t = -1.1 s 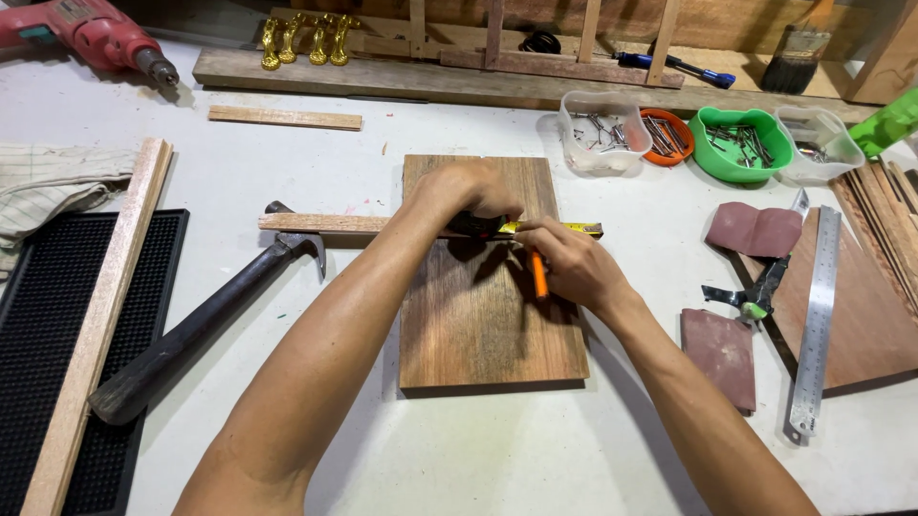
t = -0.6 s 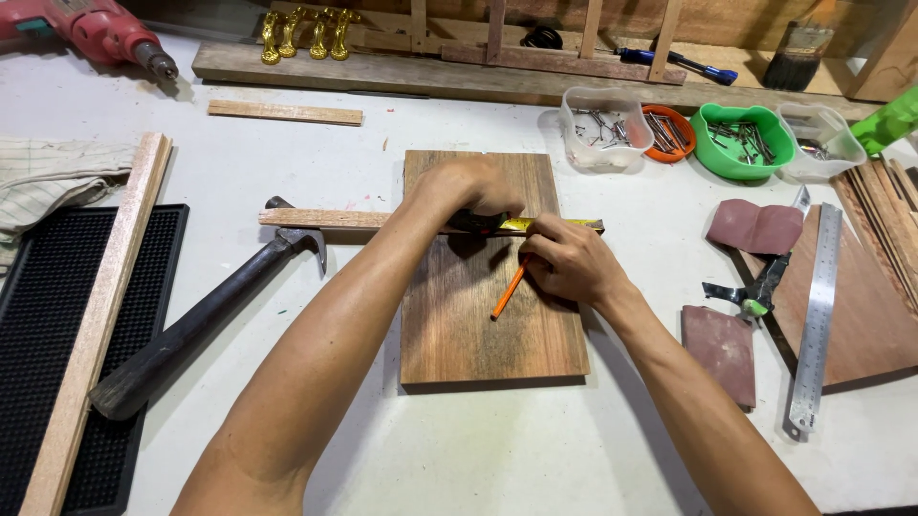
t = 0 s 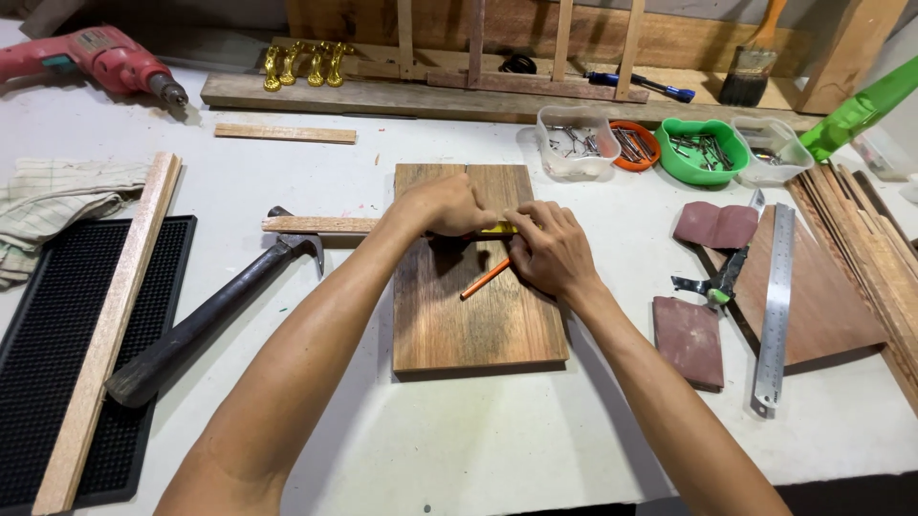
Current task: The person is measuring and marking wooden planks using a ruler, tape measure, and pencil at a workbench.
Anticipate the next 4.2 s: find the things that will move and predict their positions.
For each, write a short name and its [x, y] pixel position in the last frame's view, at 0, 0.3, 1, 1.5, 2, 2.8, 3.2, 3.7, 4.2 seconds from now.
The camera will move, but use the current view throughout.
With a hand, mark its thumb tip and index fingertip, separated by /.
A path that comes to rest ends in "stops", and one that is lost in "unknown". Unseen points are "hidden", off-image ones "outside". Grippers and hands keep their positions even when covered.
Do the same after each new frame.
black and green tape measure: [465, 228] [467, 216] [416, 179] [516, 178] [609, 237] [654, 213] [647, 214] [642, 210] [645, 203]
left hand: [492, 219]/[478, 224] [481, 218]/[479, 221] [422, 199]/[440, 193] [555, 214]/[562, 184] [663, 275]/[652, 238] [697, 230]/[689, 195] [681, 221]/[684, 191] [664, 218]/[668, 195] [547, 244]/[540, 231]
right hand: [517, 244]/[508, 219] [527, 230]/[531, 211] [551, 193]/[556, 199] [677, 215]/[674, 215] [698, 281]/[698, 255] [692, 241]/[708, 180] [676, 233]/[691, 191] [673, 240]/[696, 191] [569, 266]/[564, 237]

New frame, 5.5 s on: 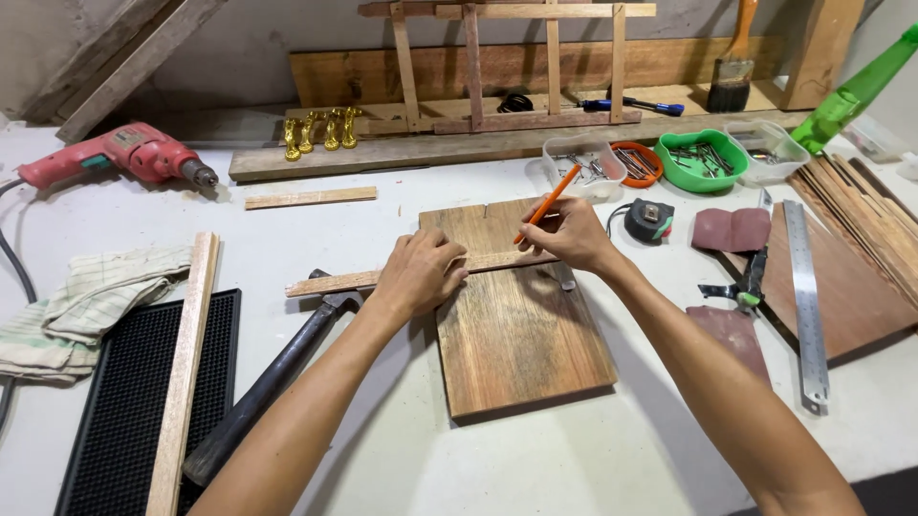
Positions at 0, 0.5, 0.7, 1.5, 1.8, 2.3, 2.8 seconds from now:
left hand: [465, 274]/[459, 258] [510, 256]/[500, 251] [510, 258]/[499, 255] [515, 255]/[502, 252] stops
right hand: [523, 228]/[524, 224] [529, 229]/[537, 229] [530, 234]/[537, 236] [531, 233]/[539, 236] [530, 227]/[538, 228] [533, 232]/[540, 232] [532, 222]/[538, 221]

